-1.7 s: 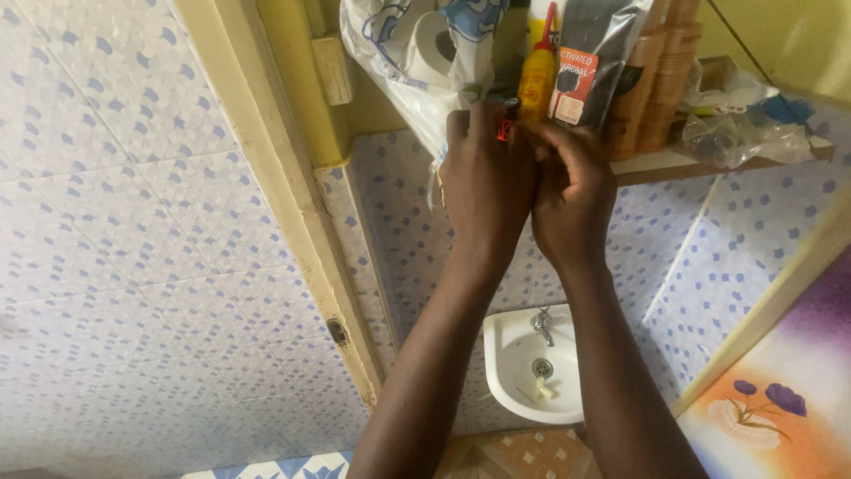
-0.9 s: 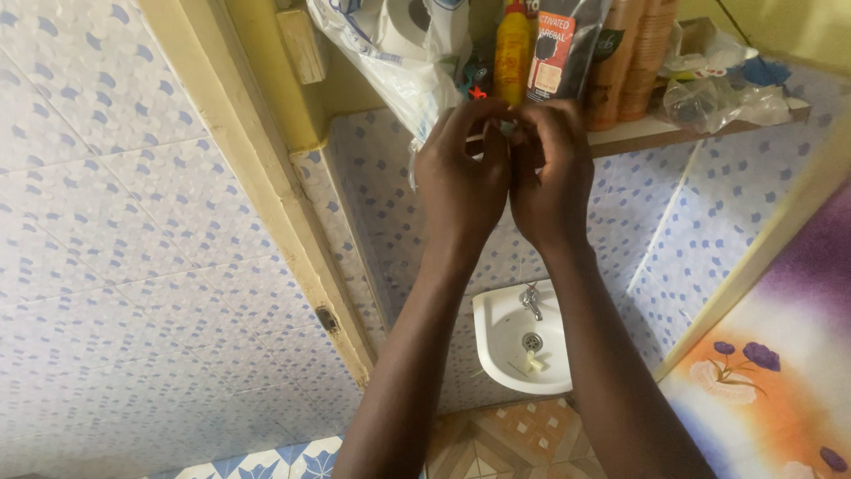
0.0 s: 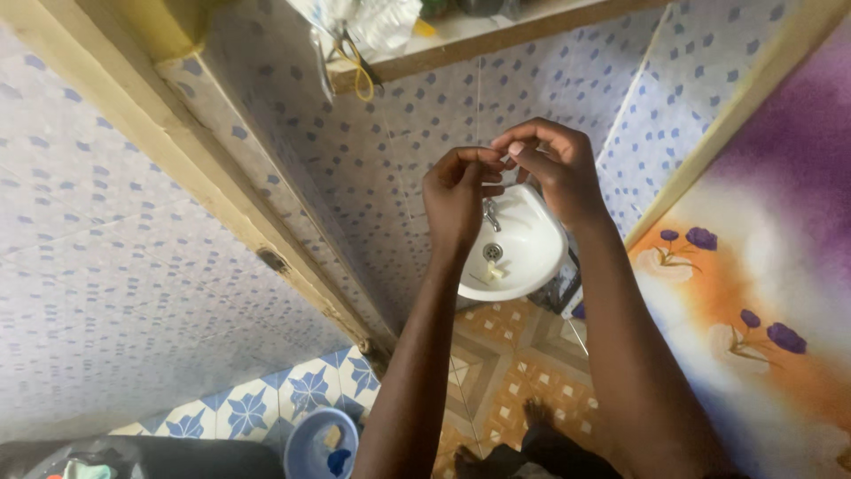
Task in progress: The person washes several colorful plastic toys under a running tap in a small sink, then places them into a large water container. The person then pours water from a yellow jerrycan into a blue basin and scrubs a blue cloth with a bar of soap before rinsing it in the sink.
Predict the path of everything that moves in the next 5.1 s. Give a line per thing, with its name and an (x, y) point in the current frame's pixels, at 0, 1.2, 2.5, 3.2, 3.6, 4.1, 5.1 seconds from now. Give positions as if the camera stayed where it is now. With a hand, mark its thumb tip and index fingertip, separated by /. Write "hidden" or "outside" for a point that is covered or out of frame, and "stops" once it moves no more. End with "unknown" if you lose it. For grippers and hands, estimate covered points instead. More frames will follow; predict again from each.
small cream plastic pipe fitting: (495, 273) hidden (500, 257) (503, 246) (518, 210) (610, 96) hidden
left hand: (479, 162)/(493, 158) (504, 279)/(500, 273) (494, 262)/(490, 260) (497, 250)/(494, 252) (517, 222)/(505, 214) (584, 106)/(570, 82) outside
right hand: (514, 151)/(502, 147) (519, 278)/(512, 265) (518, 283)/(520, 282) (516, 271)/(517, 276) (535, 208)/(529, 205) (628, 92)/(621, 78) outside

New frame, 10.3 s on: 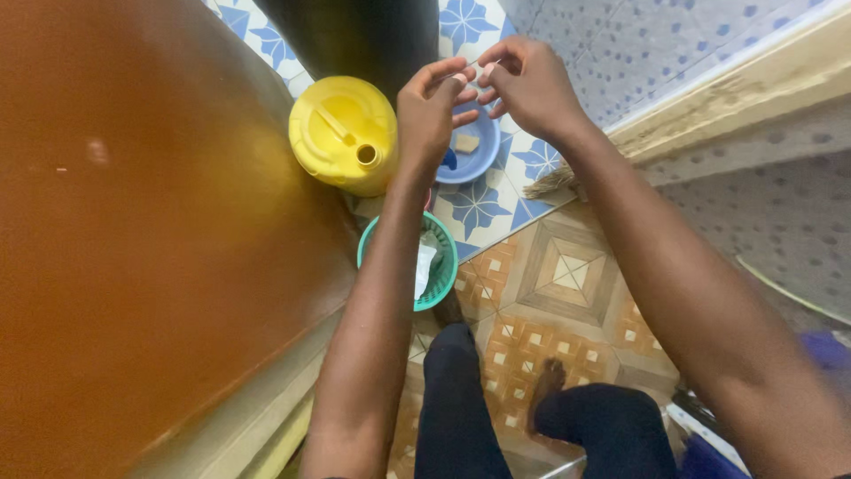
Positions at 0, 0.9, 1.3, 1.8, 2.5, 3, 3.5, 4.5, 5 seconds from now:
blue plastic basin: (468, 144) (468, 144) (478, 185) (498, 189) (503, 188) (499, 224) (495, 229) (473, 246) (473, 246)
pink plastic jug: (429, 200) (429, 200) (429, 200) (429, 200) (429, 200) (429, 200) (429, 200) (417, 201) (439, 181)
left hand: (455, 81)/(461, 67) (462, 173)/(459, 172) (464, 174)/(462, 171) (476, 173)/(476, 170) (480, 162)/(470, 160) (459, 173)/(453, 176) (462, 179)/(445, 177) (444, 187)/(436, 184) (445, 176)/(448, 168)
right hand: (491, 72)/(482, 67) (487, 181)/(503, 179) (502, 186)/(507, 187) (519, 184)/(522, 186) (541, 172)/(544, 162) (543, 194)/(543, 191) (538, 195)/(538, 197) (476, 190)/(474, 185) (459, 175)/(466, 174)

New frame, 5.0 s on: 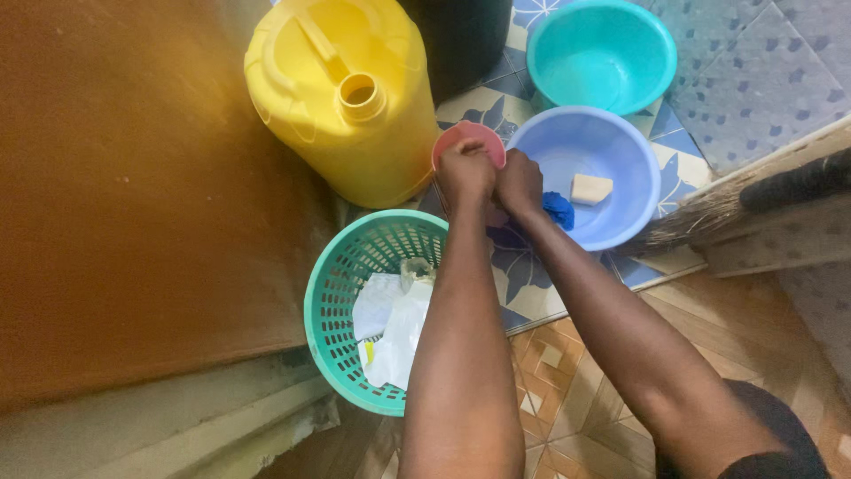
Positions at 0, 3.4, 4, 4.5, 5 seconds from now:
pink plastic jug: (468, 149) (479, 183) stops
yellow jerrycan: (342, 93) outside (584, 1) (602, 51) (558, 79)
left hand: (477, 153)/(481, 144) outside (537, 55)/(531, 63) (542, 87)/(548, 79) (537, 115)/(536, 93)
right hand: (496, 165)/(505, 168) outside (537, 27)/outside (542, 84)/(550, 40) (516, 102)/(518, 63)

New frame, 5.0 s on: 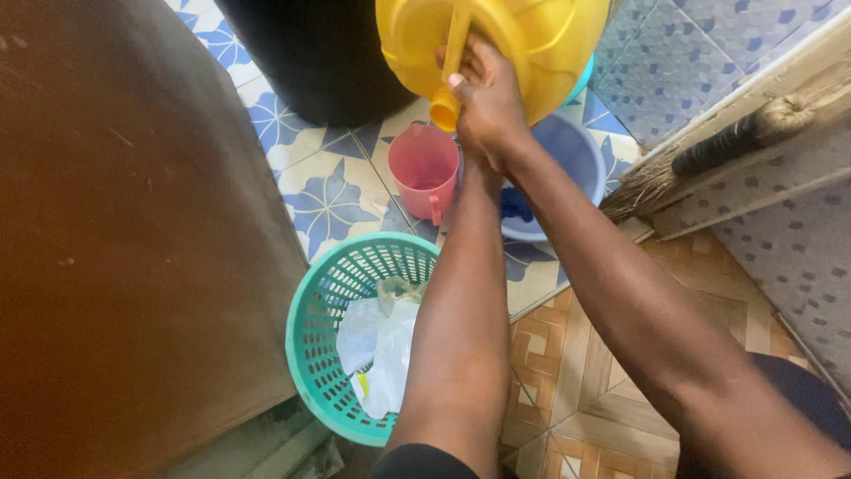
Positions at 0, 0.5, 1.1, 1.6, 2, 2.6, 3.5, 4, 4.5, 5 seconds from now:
yellow jerrycan: (493, 51) (487, 54) (485, 53) (478, 50) (478, 43) (473, 39) (506, 17) (373, 57) (215, 105) (255, 120)
left hand: (477, 93)/(473, 69) (483, 107)/(478, 87) (476, 115)/(468, 98) (483, 126)/(467, 103) (514, 118)/(463, 92) (467, 105)/(469, 78) (456, 64)/(477, 63) (224, 29)/(284, 65) (86, 157)/(130, 168) (187, 152)/(188, 167)
right hand: (453, 80)/(449, 37) (450, 94)/(447, 53) (451, 103)/(445, 63) (447, 105)/(441, 66) (445, 104)/(439, 64) (436, 109)/(435, 68) (473, 39)/outside unknown

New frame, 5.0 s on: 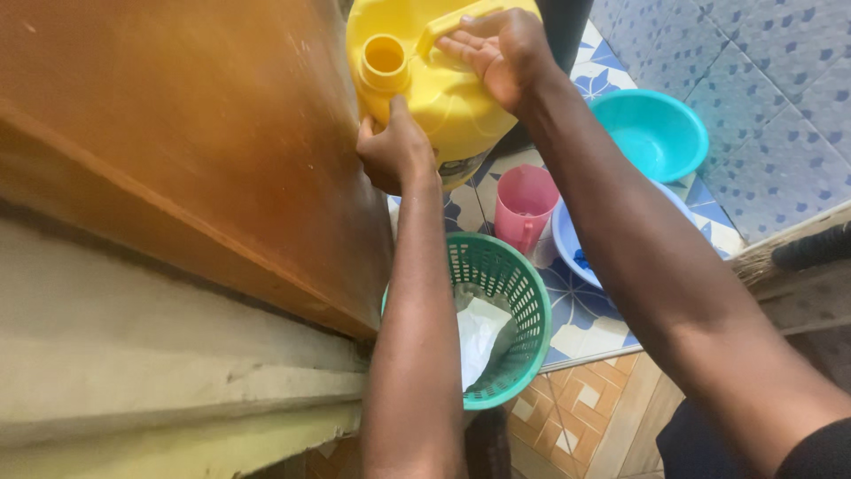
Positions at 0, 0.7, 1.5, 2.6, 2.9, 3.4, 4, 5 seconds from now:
pink plastic jug: (525, 206) (525, 206) (525, 206) (530, 132) (580, 130) (607, 187) (595, 234) (587, 253)
yellow jerrycan: (441, 82) (438, 65) (423, 80) stops
left hand: (399, 93)/(381, 108) (432, 112)/(410, 111) (457, 127)/(449, 128) (515, 141)/(488, 140) (559, 146)/(522, 153) (596, 147)/(586, 171) (587, 175)/(581, 186) (576, 191)/(576, 203)
right hand: (475, 18)/(461, 14) (458, 37)/(453, 23) (500, 98)/(485, 89) (552, 148)/(544, 148) (599, 147)/(599, 151) (649, 166)/(637, 184) (623, 195)/(604, 205) (617, 202)/(600, 228)

